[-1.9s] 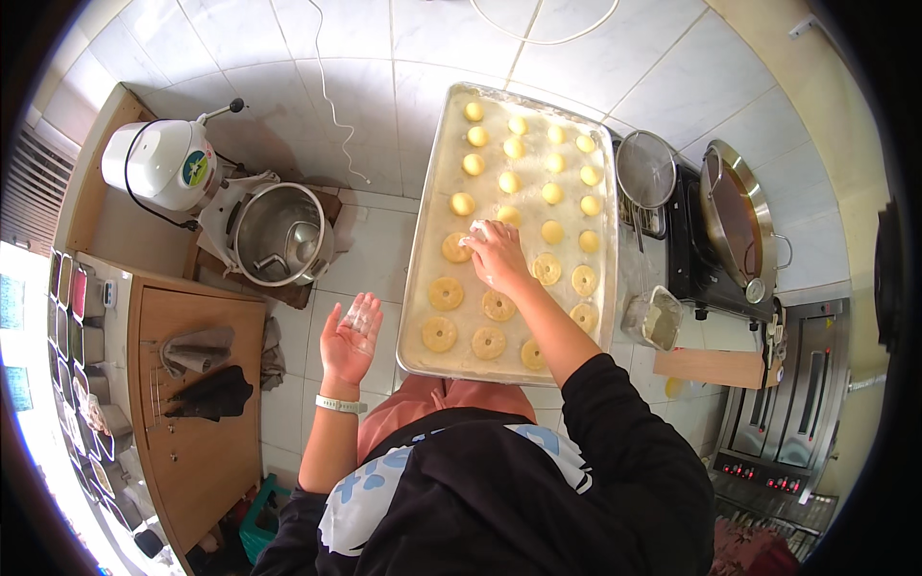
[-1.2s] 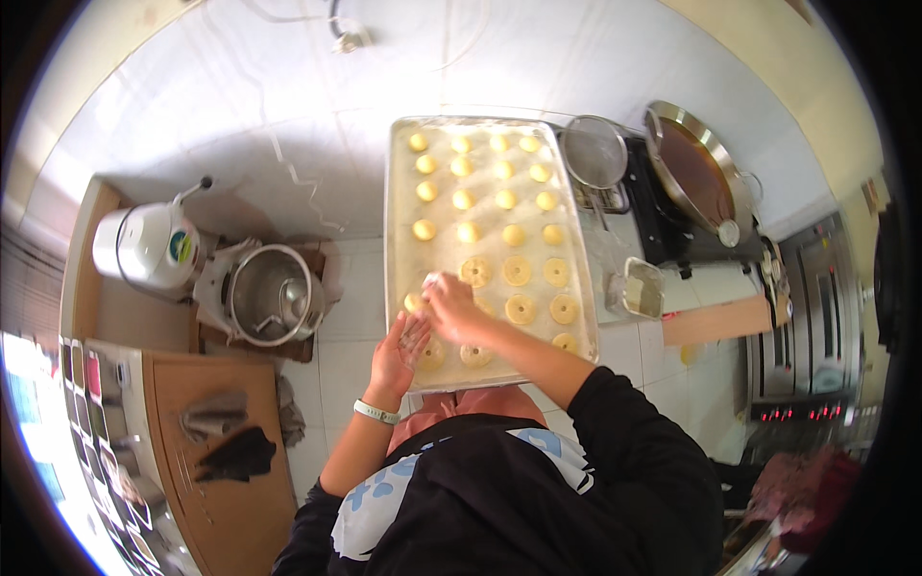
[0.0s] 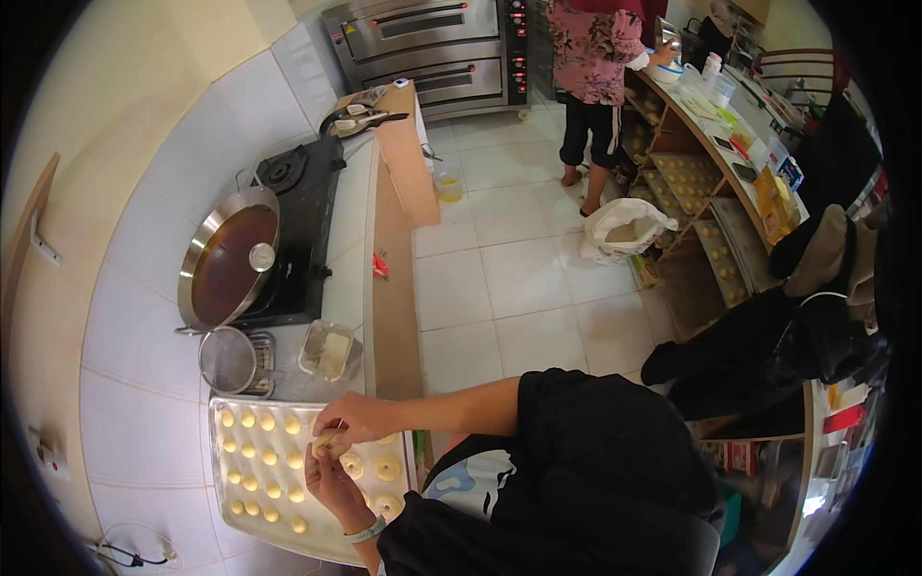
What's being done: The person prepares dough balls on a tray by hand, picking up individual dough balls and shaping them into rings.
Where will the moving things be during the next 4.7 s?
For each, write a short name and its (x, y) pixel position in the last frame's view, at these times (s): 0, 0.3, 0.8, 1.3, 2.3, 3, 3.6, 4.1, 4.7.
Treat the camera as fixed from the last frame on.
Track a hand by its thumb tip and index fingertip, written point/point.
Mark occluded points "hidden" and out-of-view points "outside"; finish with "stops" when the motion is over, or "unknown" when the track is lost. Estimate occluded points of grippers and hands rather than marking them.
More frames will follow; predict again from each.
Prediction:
yellow dough piece: (326, 446) (357, 398) (411, 348) (452, 330) (417, 366) (377, 462) (353, 524) (354, 543) (333, 533)
left hand: (318, 449)/(319, 437) (340, 402)/(346, 394) (393, 336)/(403, 333) (435, 313)/(443, 310) (394, 364)/(404, 360) (355, 469)/(367, 461) (336, 527)/(346, 518) (338, 552)/(344, 543) (353, 575)/(352, 570)
right hand: (334, 447)/(319, 435) (361, 396)/(347, 385) (413, 337)/(397, 328) (457, 317)/(440, 307) (418, 353)/(406, 349) (369, 460)/(356, 458) (347, 523)/(334, 516) (349, 543)/(343, 538) (314, 462)/(304, 459)

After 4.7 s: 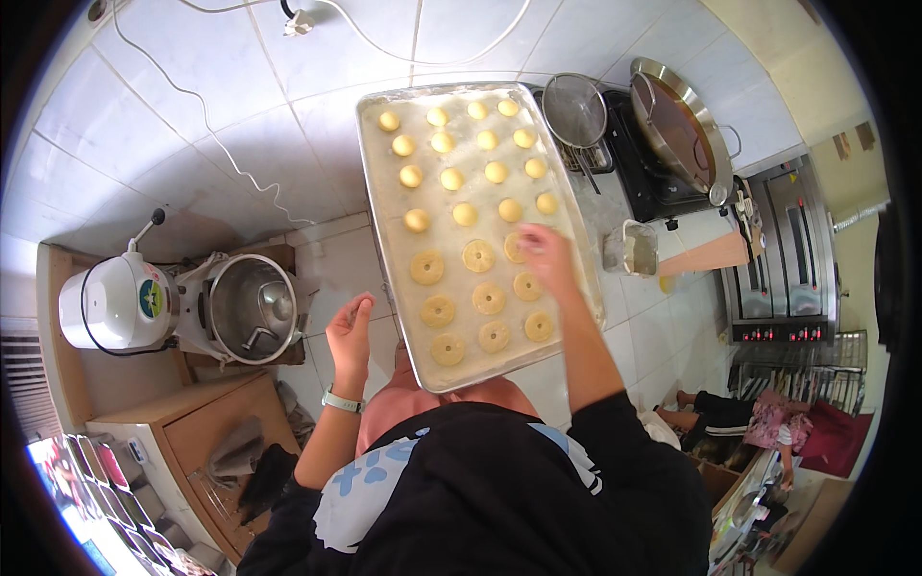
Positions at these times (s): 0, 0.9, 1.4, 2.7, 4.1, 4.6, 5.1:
yellow dough piece: (546, 203) (546, 203) hidden (540, 212) (509, 323) (517, 370) (537, 446)
left hand: (369, 303)/(372, 297) (513, 216)/(561, 230) (432, 273)/(466, 266) (442, 293)/(457, 281) (509, 331)/(514, 329) (524, 373)/(531, 365) (550, 456)/(551, 453)
right hand: (531, 244)/(529, 230) (545, 257)/(552, 227) unknown

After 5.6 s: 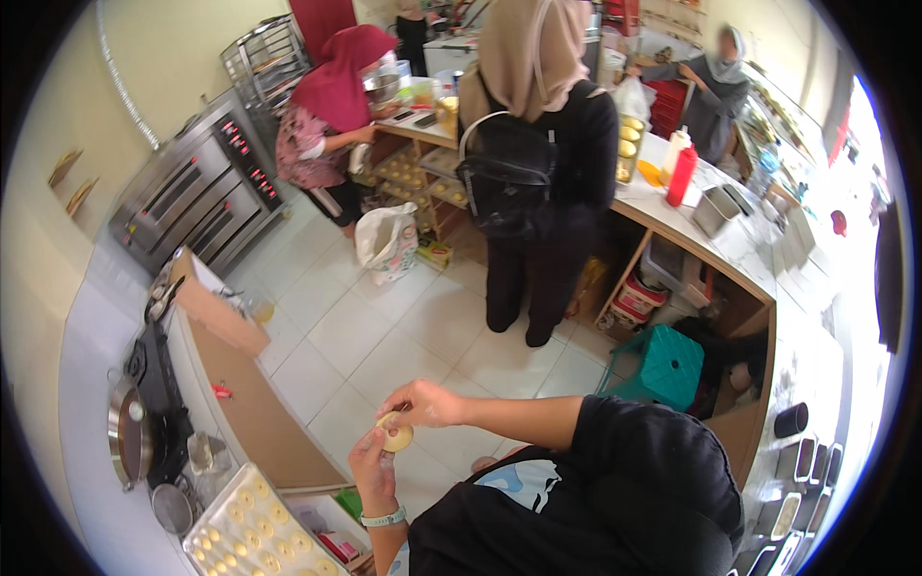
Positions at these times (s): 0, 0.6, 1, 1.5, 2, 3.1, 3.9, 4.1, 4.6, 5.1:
yellow dough piece: (395, 431) (422, 413) (407, 428) (374, 468) (331, 524) (245, 516) stops
left hand: (371, 433)/(379, 426) (402, 407)/(409, 402) (379, 429)/(387, 425) (329, 483)/(341, 477) (283, 547)/(292, 540) outside (253, 569)/(244, 541) outside/(267, 568) outside outside
right hand: (391, 428)/(380, 416) (423, 411)/(412, 395) (396, 425)/(384, 417) (342, 479)/(333, 474) (292, 541)/(283, 534) (212, 502)/(208, 504) (250, 538)/(238, 536) (257, 552)/(240, 551) (261, 545)/(245, 548) (249, 536)/(249, 542)

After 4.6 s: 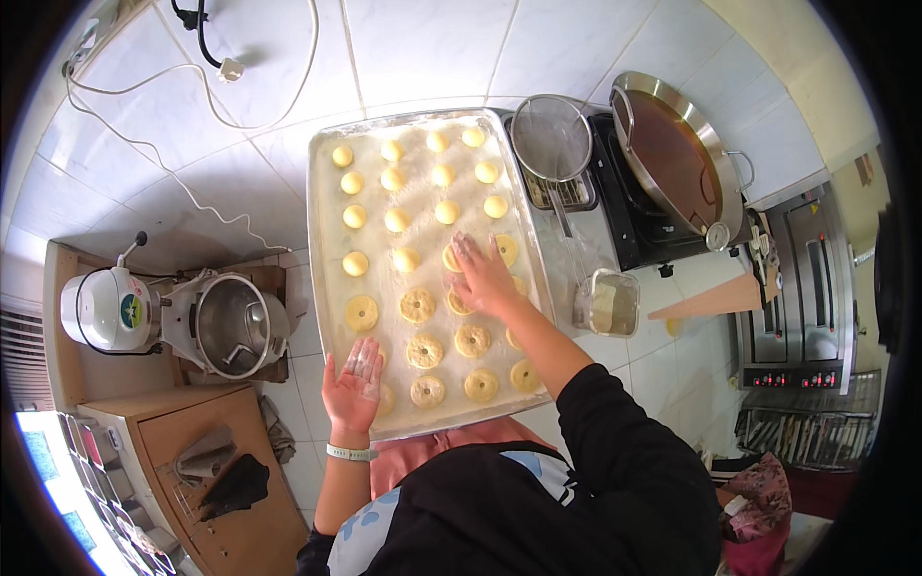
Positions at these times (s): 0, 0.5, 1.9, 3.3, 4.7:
yellow dough piece: (455, 258) (457, 257) (389, 432) outside (411, 572)
left hand: (328, 355)/(362, 341) (331, 359)/(359, 345) (375, 402)/(389, 406) outside (435, 547)/(439, 540)
right hand: (453, 276)/(458, 240) (472, 268)/(464, 256) (380, 421)/(402, 405) outside (418, 567)/(437, 558)

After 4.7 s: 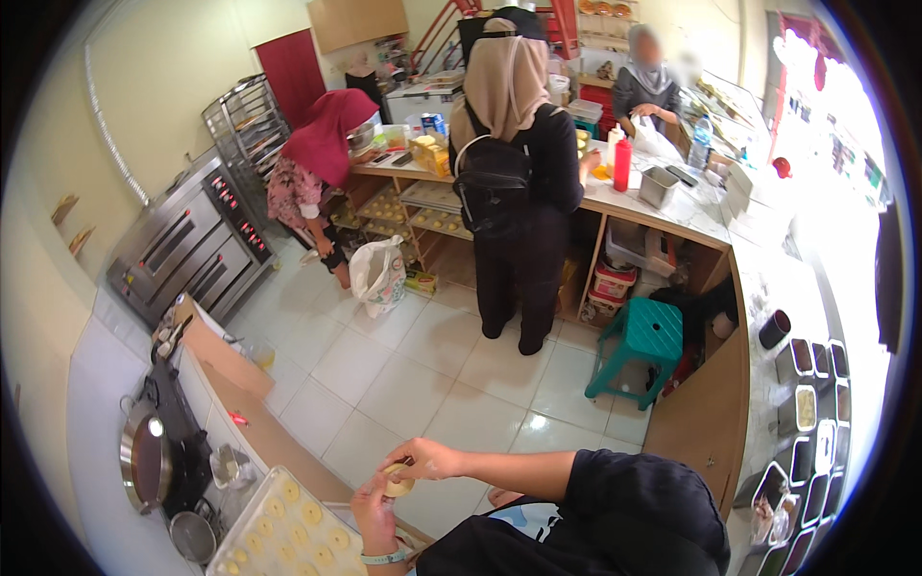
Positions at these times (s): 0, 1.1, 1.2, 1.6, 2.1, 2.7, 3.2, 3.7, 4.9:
yellow dough piece: (396, 480) (327, 546) (312, 550) (296, 543) (272, 568) stops
left hand: (376, 477)/(382, 473) (319, 542)/(329, 536) (307, 547)/(317, 541) (294, 545)/(300, 544) outside outside outside outside outside
right hand: (392, 477)/(381, 469) (327, 534)/(318, 532) (316, 539)/(308, 538) (305, 540)/(305, 546) (275, 564)/(270, 568) (242, 465)/(243, 465) outside unknown

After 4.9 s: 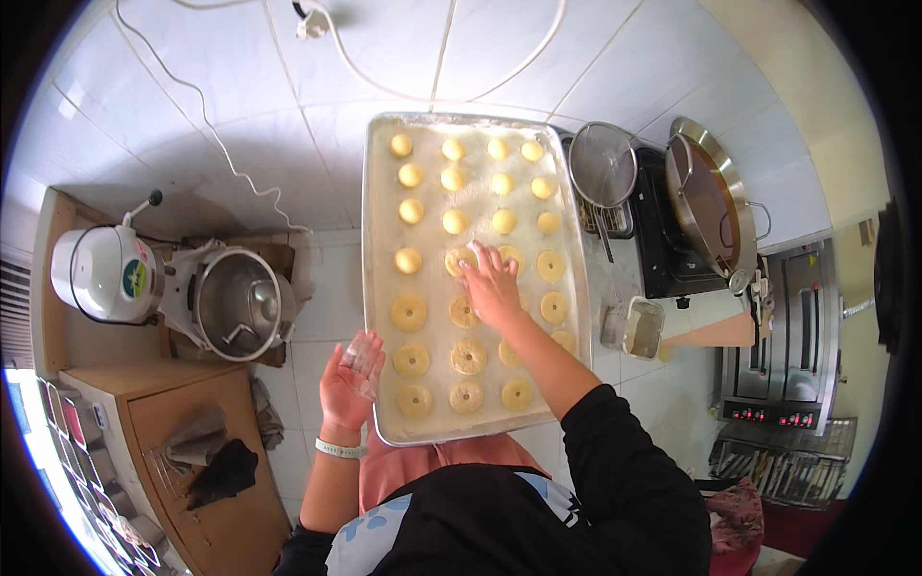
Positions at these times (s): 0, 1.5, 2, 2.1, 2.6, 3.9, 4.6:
yellow dough piece: (461, 261) (520, 347) (505, 350) (498, 354) (474, 361) (459, 349) (461, 265)
left hand: (337, 347)/(364, 333) (503, 339)/(508, 320) (492, 336)/(493, 326) (486, 334)/(488, 325) (466, 334)/(472, 332) (449, 321)/(453, 322) (369, 326)/(376, 319)
right hand: (466, 279)/(464, 265) (508, 349)/(515, 323) (508, 346)/(508, 323) (501, 346)/(501, 323) (484, 346)/(479, 325) (469, 347)/(470, 310) (465, 264)/(463, 249)

